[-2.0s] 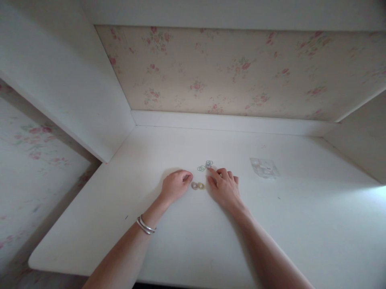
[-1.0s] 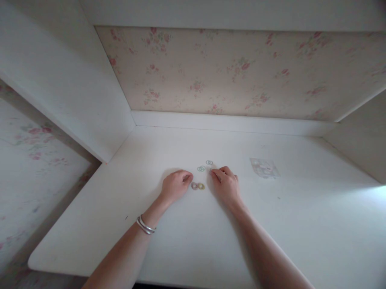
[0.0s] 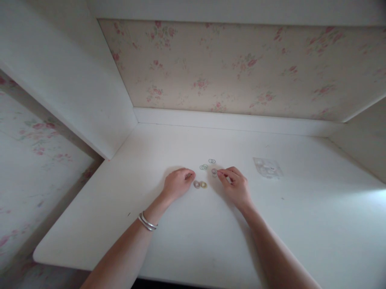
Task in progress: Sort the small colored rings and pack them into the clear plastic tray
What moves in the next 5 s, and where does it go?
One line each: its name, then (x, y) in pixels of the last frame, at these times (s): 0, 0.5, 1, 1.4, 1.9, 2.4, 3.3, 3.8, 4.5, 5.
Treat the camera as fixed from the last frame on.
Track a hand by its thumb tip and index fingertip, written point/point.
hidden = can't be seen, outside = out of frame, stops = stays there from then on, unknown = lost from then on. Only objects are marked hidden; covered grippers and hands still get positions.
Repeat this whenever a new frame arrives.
small blue ring: (218, 173) (212, 186) stops
small blue ring: hidden (214, 175) (214, 175) (216, 173) (215, 174) (212, 184) stops
small blue ring: (210, 161) (210, 161) (210, 161) (210, 161) (210, 161) (210, 161) (210, 161) (210, 161) (215, 158) (219, 178)
left hand: (193, 175)/(195, 176) (193, 174)/(195, 176) (201, 178)/(203, 180) (218, 178)/(217, 177) (214, 177)/(214, 179) (212, 187)/(212, 191) (208, 181)/(206, 181) (185, 166)/(185, 168) stops
right hand: (220, 173)/(216, 174) (214, 187)/(211, 190) (229, 168)/(223, 169) (229, 169)/(223, 170) (229, 169)/(222, 169) (228, 169)/(222, 169) (227, 169)/(221, 169) (223, 167)/(219, 167) (218, 158)/(215, 159) (221, 177)/(218, 178)

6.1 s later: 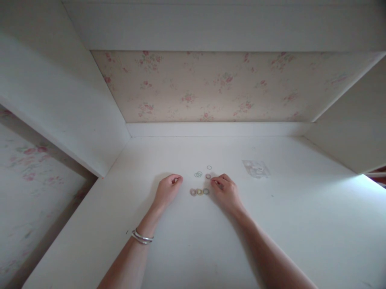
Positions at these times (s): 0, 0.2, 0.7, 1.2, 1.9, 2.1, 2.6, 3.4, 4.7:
small blue ring: (209, 167) (209, 167) (209, 167) (209, 167) (207, 190) (205, 190) (206, 190) hidden hidden
small purple ring: (208, 176) (208, 176) (208, 176) (208, 176) (208, 176) (208, 176) (208, 177) (206, 189) hidden
left hand: (182, 177)/(183, 179) (182, 177)/(183, 179) (182, 178)/(183, 180) (183, 178)/(183, 180) (183, 178)/(184, 180) (183, 178)/(184, 180) (183, 179)/(184, 181) (184, 179)/(184, 181) (213, 182)/(213, 184)
right hand: (215, 181)/(211, 180) (222, 174)/(218, 168) (218, 176)/(212, 166) (214, 173)/(211, 168) (210, 189)/(207, 191) (209, 191)/(207, 194) (212, 181)/(207, 178) (209, 188)/(206, 190) (223, 171)/(218, 172)

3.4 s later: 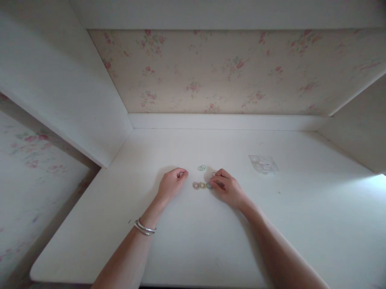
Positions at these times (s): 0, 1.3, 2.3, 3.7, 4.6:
left hand: (187, 172)/(187, 174) (218, 176)/(217, 178) (213, 188)/(212, 189) (201, 181)/(200, 181) (187, 173)/(188, 175)
right hand: (213, 182)/(210, 184) (228, 165)/(223, 166) (227, 166)/(222, 167) (225, 167)/(221, 167) (205, 169)/(202, 170)

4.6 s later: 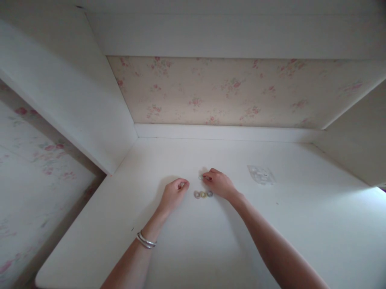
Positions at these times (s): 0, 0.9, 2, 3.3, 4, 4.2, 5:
small green ring: (203, 177) (212, 174) (216, 194) hidden hidden hidden hidden
small green ring: (201, 177) (201, 177) (200, 177) (219, 193) (219, 193) stops
left hand: (189, 183)/(189, 184) (188, 184)/(190, 185) (202, 181)/(203, 181) (220, 196)/(217, 199) (219, 195)/(219, 198) (221, 197)/(219, 199) (223, 197)/(220, 198)
right hand: (206, 178)/(203, 180) (215, 175)/(211, 177) (227, 186)/(221, 187) stops

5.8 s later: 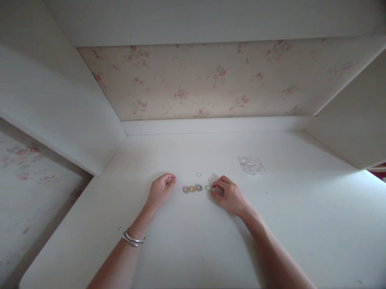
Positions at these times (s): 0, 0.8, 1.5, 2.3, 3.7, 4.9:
small green ring: (198, 174) (198, 174) (198, 174) (198, 174) (211, 179) (205, 187)
right hand: (212, 190)/(211, 189) (209, 189)/(206, 186) (207, 189)/(207, 186) (208, 180)/(205, 177) (212, 181)/(213, 184) (208, 188)/(205, 189)

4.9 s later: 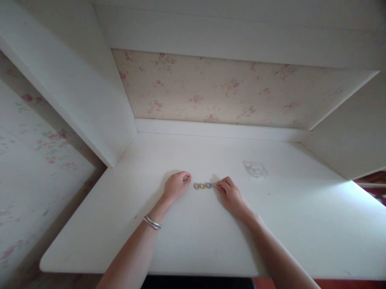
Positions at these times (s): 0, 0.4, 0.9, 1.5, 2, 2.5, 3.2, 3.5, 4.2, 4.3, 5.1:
clear plastic tray: (255, 169) (255, 169) (255, 169) (254, 168) (201, 174) (199, 176) (190, 167) (191, 169) (192, 168) (192, 168) (196, 170)
clear plastic lid: (255, 168) (255, 168) (255, 168) (254, 166) (203, 172) (201, 173) (230, 162) (230, 165) stops
left hand: (190, 177)/(190, 178) (189, 176)/(189, 176) (189, 176)/(190, 177) (188, 174)/(189, 175) (207, 189)/(194, 161) (205, 185)/(197, 165) (197, 175)/(186, 159) (196, 175)/(186, 161) (195, 177)/(186, 161) stops
right hand: (219, 185)/(215, 186) (218, 186)/(214, 187) (239, 176)/(238, 175) (248, 168)/(259, 164) (209, 176)/(210, 167) (208, 182)/(205, 172) (244, 163)/(237, 169) (239, 166)/(234, 174) (239, 169)/(236, 172) (240, 167)/(238, 169) (217, 176)/(214, 168)

